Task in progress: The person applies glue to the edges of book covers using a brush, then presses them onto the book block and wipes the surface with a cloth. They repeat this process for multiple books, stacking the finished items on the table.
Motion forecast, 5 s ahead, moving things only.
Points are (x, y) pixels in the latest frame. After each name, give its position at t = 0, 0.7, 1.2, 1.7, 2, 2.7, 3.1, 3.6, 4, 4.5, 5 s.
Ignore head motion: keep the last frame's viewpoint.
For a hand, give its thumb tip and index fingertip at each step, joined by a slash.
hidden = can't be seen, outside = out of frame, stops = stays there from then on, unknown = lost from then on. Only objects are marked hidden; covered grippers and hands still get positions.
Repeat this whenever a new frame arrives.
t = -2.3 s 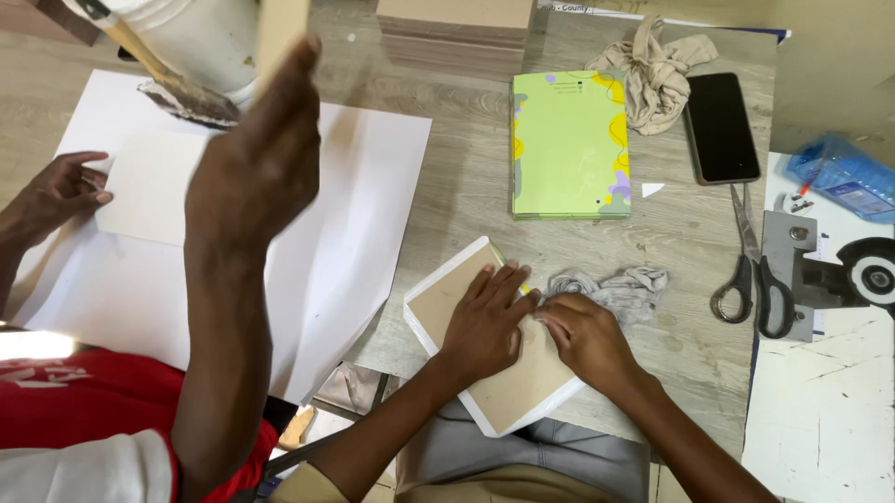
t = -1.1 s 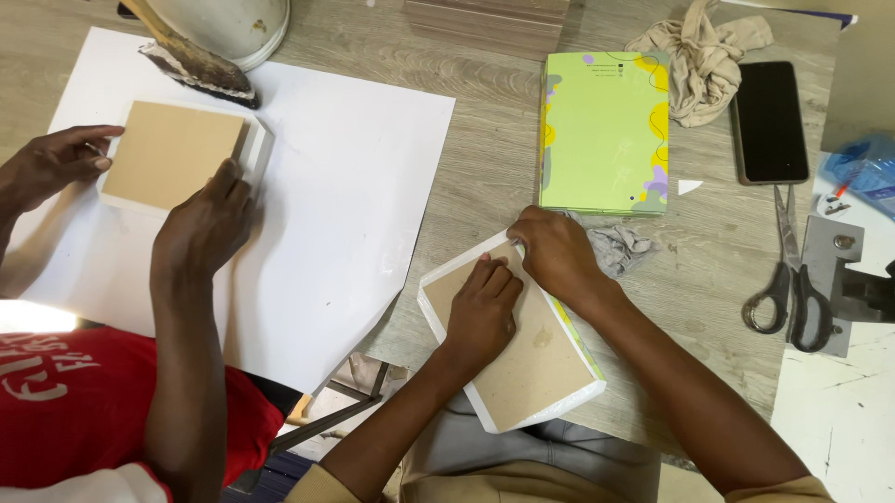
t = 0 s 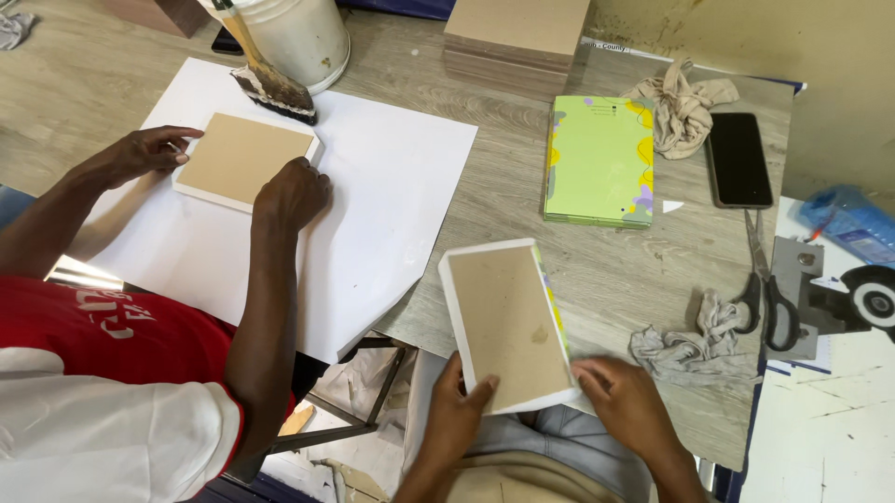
cardboard cover with green paper edges: (506, 327) (517, 321) (528, 305) (518, 337) (515, 342) (513, 340) (508, 344) (514, 339) stops
grey wiping cloth: (695, 348) (695, 348) (695, 348) (695, 348) (678, 280) (640, 286) (619, 293) (552, 219) (605, 258) (544, 209) (665, 280)
left hand: (495, 377)/(489, 348) (488, 262)/(493, 250) (507, 268)/(515, 242) (527, 315)/(560, 299) (525, 314)/(557, 308) (516, 312)/(541, 289) (527, 315)/(540, 290) (515, 317)/(514, 304) (525, 313)/(517, 269) (511, 305)/(507, 292) (510, 303)/(505, 293)
right hand: (577, 374)/(570, 367) (560, 333)/(571, 283) (560, 302)/(586, 282) (598, 385)/(618, 351) (596, 316)/(590, 293) (605, 353)/(588, 347) (559, 334)/(554, 312) (515, 271)/(501, 273) (558, 312)/(556, 311) (492, 255)/(496, 255) (652, 362)/(643, 370)

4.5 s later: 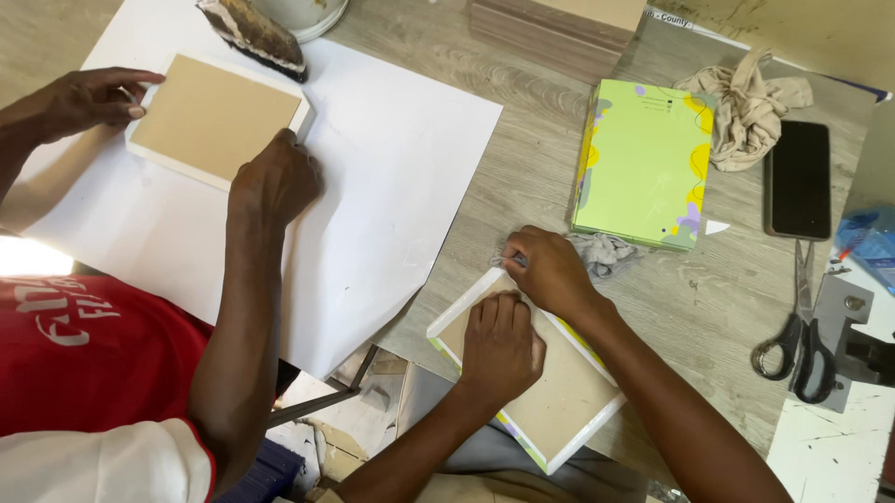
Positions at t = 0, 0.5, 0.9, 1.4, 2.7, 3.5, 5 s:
cardboard cover with green paper edges: (527, 370) (527, 369) (528, 368) (528, 370) outside (630, 445) (566, 443)
grey wiping cloth: (598, 254) (749, 358) stops
left hand: (528, 331)/(525, 317) (526, 327)/(522, 314) (509, 320)/(506, 294) (517, 322)/(484, 276) (654, 452)/(643, 457) (543, 417)/(565, 398) (553, 351)/(541, 376)
right hand: (507, 262)/(513, 264) (674, 400)/(662, 406) (596, 322)/(604, 301) (519, 260)/(518, 251) (632, 431)/(622, 421) (754, 376)/(738, 382) (698, 391)/(678, 336)

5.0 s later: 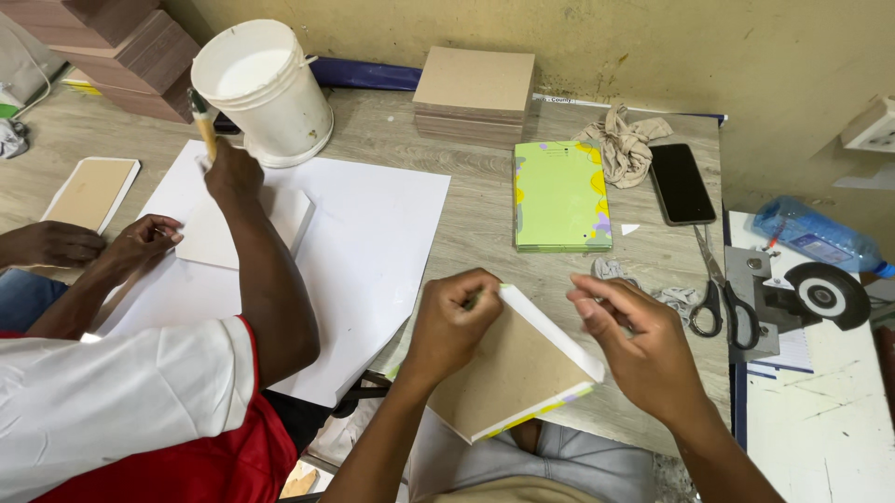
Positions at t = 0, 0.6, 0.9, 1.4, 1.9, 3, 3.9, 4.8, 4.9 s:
cardboard cover with green paper edges: (505, 363) (499, 364) (513, 348) (518, 352) (481, 359) (479, 369) (481, 361) (532, 327) (546, 320)
grey wiping cloth: (646, 291) (646, 291) (646, 291) (646, 291) (646, 291) (513, 275) (584, 287) (627, 276) (627, 276)
left hand: (484, 301)/(476, 315) (468, 274)/(479, 286) (495, 287)/(495, 277) (518, 301)/(507, 274) (510, 321)/(522, 294) (497, 330)/(507, 324) (495, 311)/(490, 284) (501, 276)/(511, 283) (507, 274)/(518, 287)
right hand: (584, 305)/(572, 280) (564, 301)/(551, 295) (560, 285)/(553, 279) (529, 302)/(541, 278) (529, 373)/(534, 348) (549, 340)/(553, 344) (616, 345)/(653, 329) (594, 309)/(590, 303) (603, 313)/(602, 301)

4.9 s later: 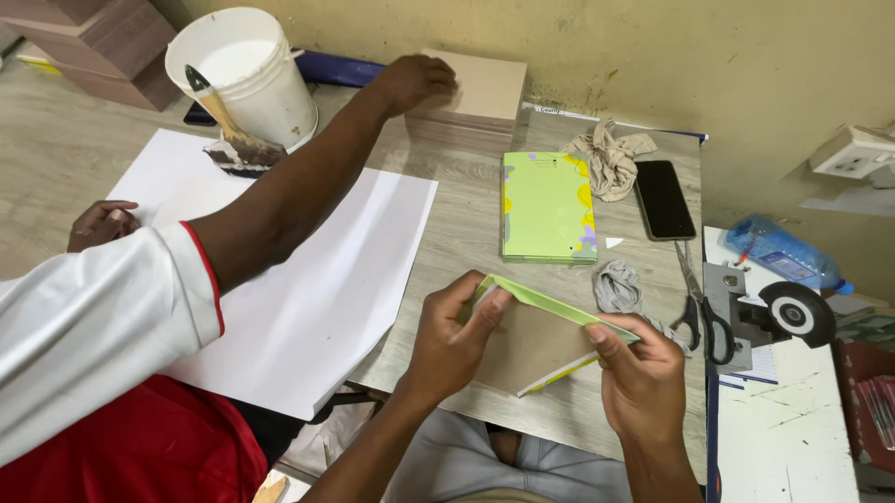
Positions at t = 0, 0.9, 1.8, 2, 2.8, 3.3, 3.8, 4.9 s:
cardboard cover with green paper edges: (538, 338) (575, 385) (567, 380) (568, 379) (536, 433) (530, 451) (528, 461) (516, 403)
left hand: (504, 293)/(513, 305) (515, 352)/(547, 345) (547, 341)/(537, 352) (529, 341)/(538, 349) (529, 417)/(540, 399) (541, 407)/(543, 408) (548, 402)/(550, 405) (463, 320)/(442, 359)
right hand: (593, 332)/(592, 319) (695, 356)/(654, 351) (592, 345)/(616, 366) (628, 345)/(619, 357) (554, 406)/(547, 404) (564, 400)/(563, 412) (562, 401)/(564, 402) (586, 402)/(571, 429)

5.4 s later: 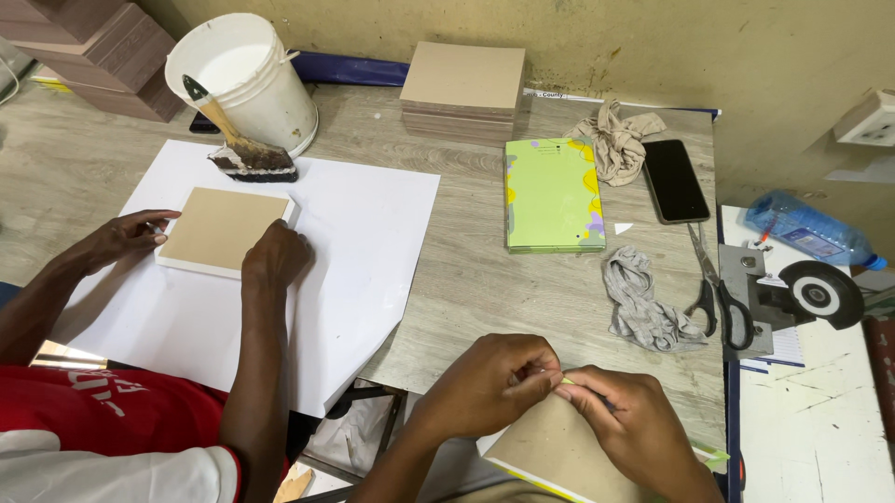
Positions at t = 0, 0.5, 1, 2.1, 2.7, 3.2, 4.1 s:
cardboard cover with green paper edges: (566, 450) (582, 452) (578, 459) (525, 405) (523, 347) (507, 352) (482, 366)
grey wiping cloth: (645, 303) (645, 303) (645, 303) (645, 303) (645, 303) (645, 303) (571, 320)
left hand: (552, 378)/(548, 387) (567, 379)/(574, 373) (574, 375)/(566, 394) (503, 358)/(507, 325) (546, 313)/(554, 281) (547, 317)/(560, 296) (510, 352)/(529, 346)
right hand: (560, 390)/(560, 398) (579, 388)/(570, 391) (569, 389)/(594, 414) (582, 344)/(572, 340) (564, 307)/(564, 281) (549, 339)/(563, 308) (566, 377)/(559, 381)

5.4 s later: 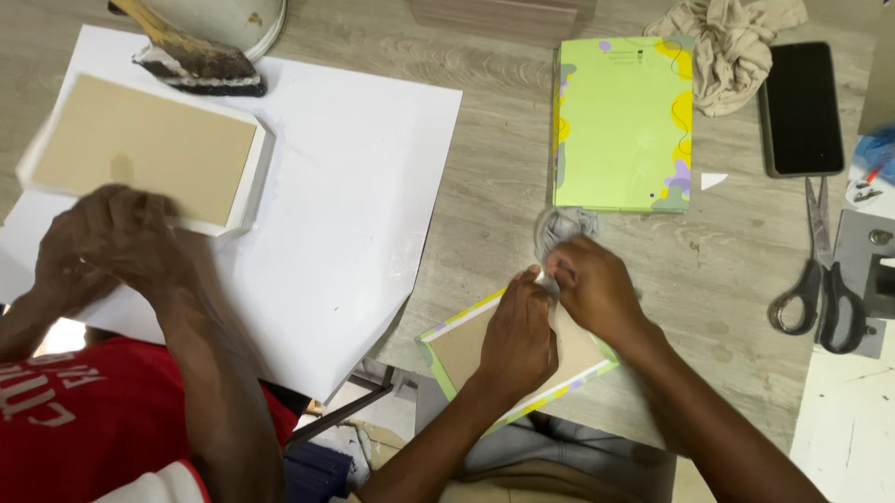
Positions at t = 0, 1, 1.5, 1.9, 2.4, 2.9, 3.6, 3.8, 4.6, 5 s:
cardboard cover with green paper edges: (517, 349) (520, 351) (552, 348) (649, 148) (679, 134) (698, 118) (686, 192) (628, 279) (558, 388) (558, 354)
grey wiping cloth: (566, 235) (773, 417) stops
stack of green book covers: (624, 124) (624, 124) (624, 124) (624, 124) (644, 132) (683, 121) (680, 193) (619, 284) (568, 397) (564, 362)
left hand: (535, 326)/(552, 308) (481, 415)/(483, 443) (442, 373)/(451, 397) (525, 223)/(524, 200) (626, 131)/(578, 146) (666, 116)/(606, 135) (658, 207)/(633, 199) (511, 290)/(469, 219) (500, 421)/(460, 308) (502, 365)/(478, 324)
right hand: (563, 274)/(552, 275) (615, 349)/(619, 359) (624, 426)/(625, 430) (608, 251)/(588, 259) (665, 196)/(753, 182) (700, 185)/(754, 175) (703, 226)/(723, 199) (662, 308)/(682, 258) (602, 401)/(651, 292) (593, 354)/(628, 320)

